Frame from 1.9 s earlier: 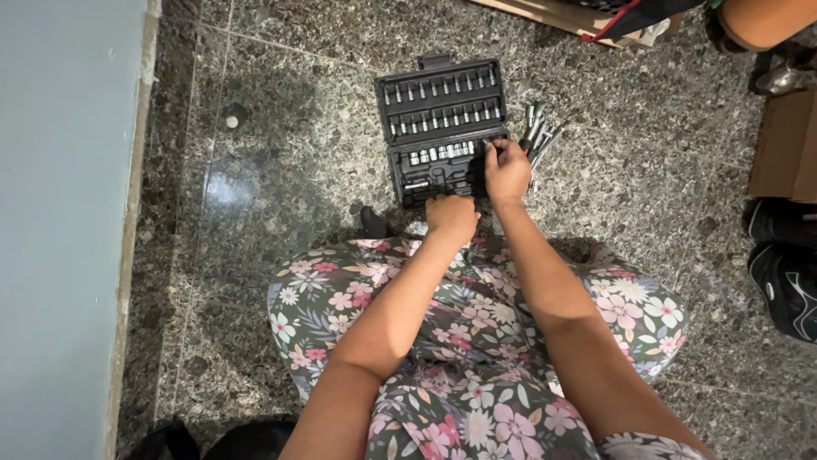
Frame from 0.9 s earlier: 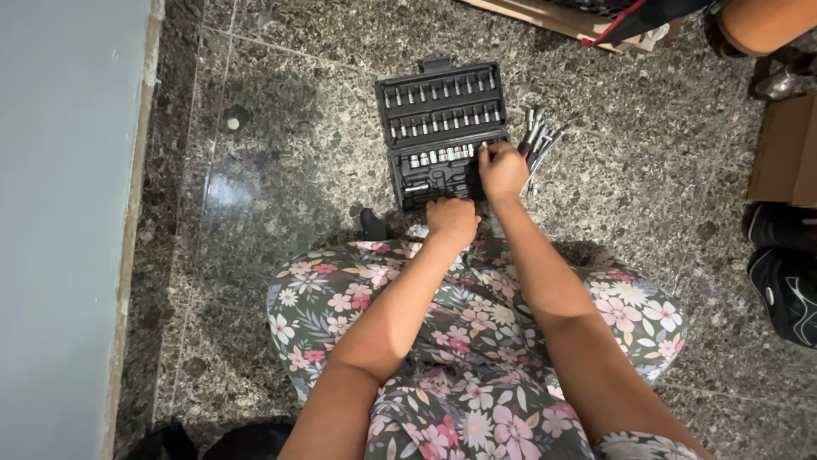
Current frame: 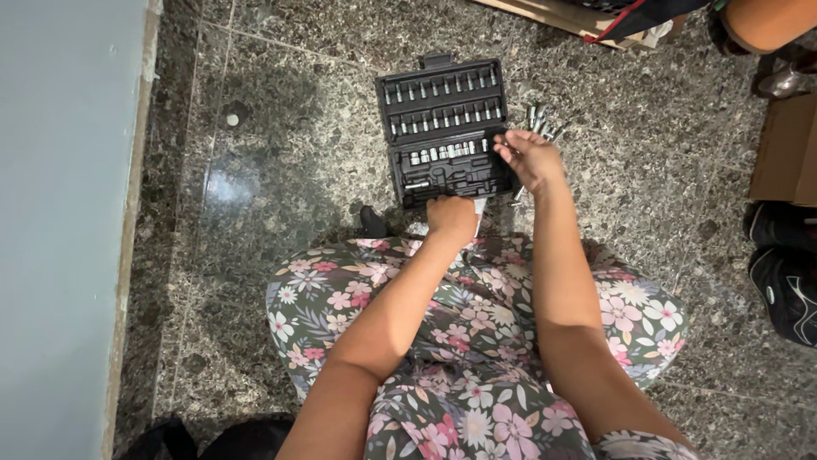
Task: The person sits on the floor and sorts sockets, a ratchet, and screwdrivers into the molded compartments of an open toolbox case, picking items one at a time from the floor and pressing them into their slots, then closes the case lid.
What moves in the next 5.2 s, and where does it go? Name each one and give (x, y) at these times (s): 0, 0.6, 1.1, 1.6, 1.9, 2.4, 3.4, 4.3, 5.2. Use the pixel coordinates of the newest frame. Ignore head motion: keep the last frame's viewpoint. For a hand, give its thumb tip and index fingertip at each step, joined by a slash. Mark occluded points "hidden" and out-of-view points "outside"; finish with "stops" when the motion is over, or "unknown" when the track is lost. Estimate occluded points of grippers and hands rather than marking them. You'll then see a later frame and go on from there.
small chrome socket: (503, 143) (479, 146) stops
right hand: (512, 135)/(510, 133) (477, 149)/(483, 144) (494, 137)/(491, 138) (483, 152)/(488, 148) (478, 151)/(487, 151) (478, 149)/(484, 151) (501, 152)/(493, 151) (501, 144)/(504, 143) (502, 146)/(500, 141)

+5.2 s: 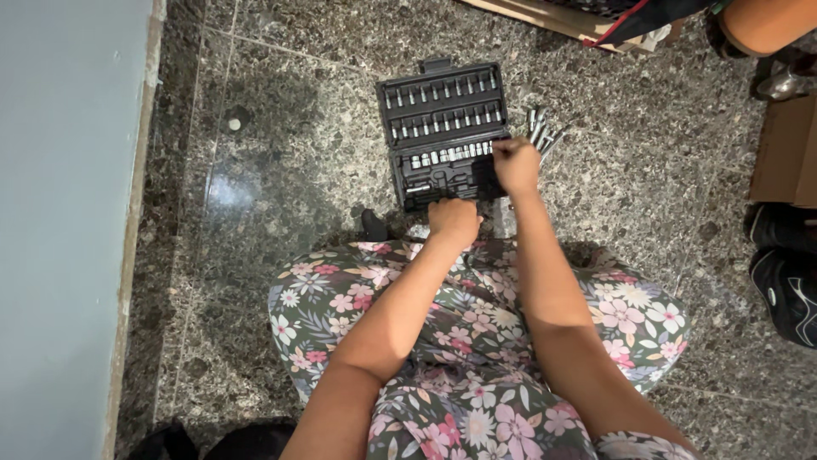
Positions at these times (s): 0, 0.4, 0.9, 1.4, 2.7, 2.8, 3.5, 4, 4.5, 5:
left hand: (482, 219)/(469, 215) (479, 220)/(466, 216) (480, 221)/(466, 217) (481, 220)/(467, 216) (481, 222)/(468, 217) (481, 221)/(468, 217) (484, 216)/(471, 214) (484, 215)/(472, 215) (465, 214)/(463, 216) (475, 217)/(462, 216)
right hand: (501, 149)/(499, 143) (547, 168)/(549, 168) (545, 191)/(558, 196) (496, 148)/(502, 146) (520, 208)/(527, 216) (529, 198)/(539, 192) (510, 150)/(513, 144) (524, 150)/(511, 143) (575, 154)/(577, 146) (527, 195)/(533, 189)

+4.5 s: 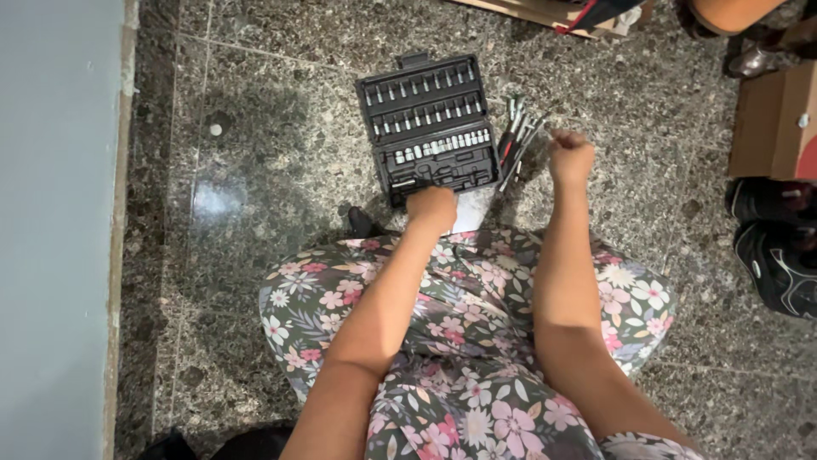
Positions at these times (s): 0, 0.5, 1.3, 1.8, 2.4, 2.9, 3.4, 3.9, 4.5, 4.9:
short chrome extension bar: hidden hidden (544, 134) (468, 175) (464, 183) (465, 181) (465, 169) (455, 184) stops
left hand: (448, 206)/(447, 208) (458, 208)/(446, 208) (472, 230)/(455, 215) (463, 230)/(456, 220) (465, 232)/(460, 216) (469, 230)/(461, 215) (465, 232)/(451, 219) (461, 234)/(450, 209) stops
right hand: (553, 140)/(554, 132) (509, 183)/(515, 178) (551, 139)/(555, 139) (477, 173)/(473, 167) (475, 178)/(470, 172) (476, 182)/(472, 173) (476, 169)/(476, 164) (462, 183)/(461, 179) (464, 183)/(464, 178) (459, 192)/(462, 185)

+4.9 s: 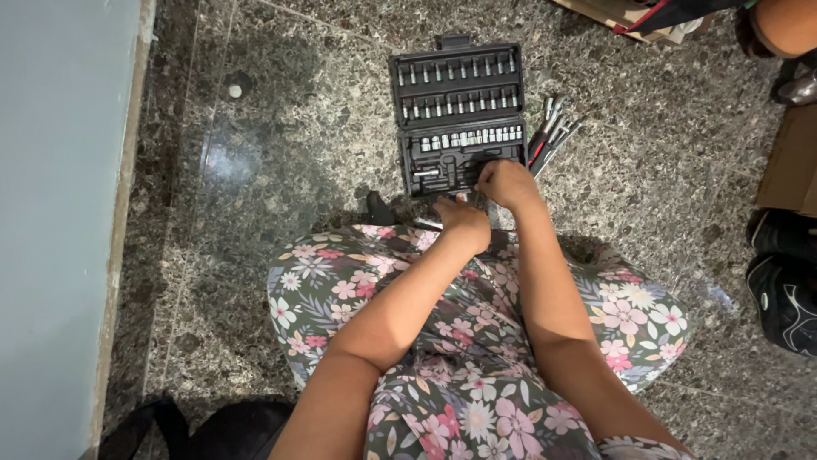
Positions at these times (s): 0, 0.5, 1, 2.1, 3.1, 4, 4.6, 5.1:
short chrome extension bar: (472, 188) (462, 182) (436, 185) stops
ratchet with red and black handle: (545, 137) (545, 137) (545, 137) (545, 137) (544, 128) (478, 159) stops
right hand: (479, 191)/(483, 184) (479, 187)/(476, 180) (451, 187)/(445, 181) (534, 137)/(535, 135) (546, 134)/(546, 135) (490, 167)/(489, 152) (574, 153)/(573, 146) (548, 153)/(561, 164)

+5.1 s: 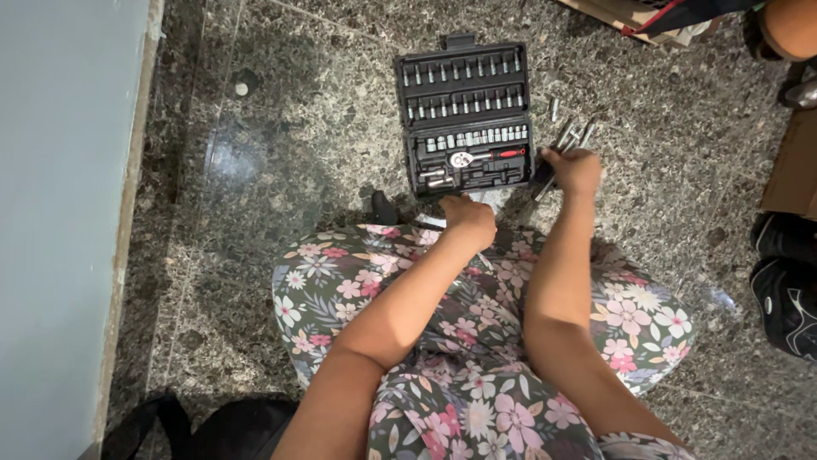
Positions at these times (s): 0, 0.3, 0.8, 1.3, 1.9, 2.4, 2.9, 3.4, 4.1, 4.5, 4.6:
black-handled screwdriver: (554, 149) (571, 131) (490, 167) (489, 167) (497, 165) (491, 174) stops
long chrome extension bar: (550, 180) (550, 180) (550, 180) (550, 180) (550, 180) (559, 175) (579, 149) (498, 180) (488, 185) (487, 178) (488, 178)
left hand: (491, 229)/(475, 212) (491, 228)/(476, 208) (483, 227)/(476, 207) (481, 229)/(475, 210) (483, 226)/(473, 209) (497, 230)/(480, 217) (502, 222)/(486, 210) (423, 145)/(401, 128) (458, 178)/(449, 160) (455, 192)/(463, 172) (456, 190)/(461, 174)
right hand: (552, 152)/(565, 163) (557, 142)/(571, 146) (499, 175)/(495, 160) (486, 178)/(476, 170) (484, 183)/(477, 168) (551, 170)/(560, 176) (570, 158)/(576, 158) (509, 183)/(508, 175) (498, 193)/(492, 181) (482, 198)/(486, 173) (481, 203)/(485, 177)

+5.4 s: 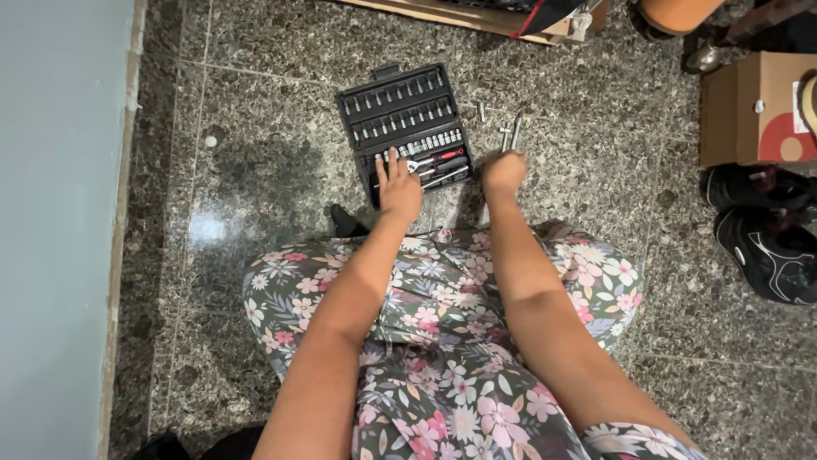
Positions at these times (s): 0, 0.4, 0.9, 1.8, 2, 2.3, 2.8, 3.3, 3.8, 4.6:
long chrome extension bar: (435, 179) (412, 176) (313, 126) (345, 161) (347, 162) (363, 172) (366, 172) (371, 172) (391, 172) (432, 180)
chrome sliding T-handle bar: (504, 142) (500, 148) (492, 130) (435, 189) (429, 189) (415, 194) (417, 195) (420, 194) (425, 192) (433, 188)
left hand: (420, 188)/(411, 179) (403, 168)/(397, 166) (289, 144)/(290, 145) (312, 135)/(317, 135) (316, 136)/(321, 137) (338, 140)/(338, 146) (343, 138)/(342, 144) (344, 138)/(342, 144) (376, 150)/(374, 153) (400, 179)/(403, 182)
right hand: (497, 153)/(503, 160) (510, 156)/(511, 158) (514, 149)/(514, 146) (459, 180)/(459, 173) (454, 182)/(456, 177) (414, 202)/(416, 190) (412, 201)/(409, 195) (411, 195)/(414, 192) (401, 192)/(395, 188) (459, 173)/(457, 164)

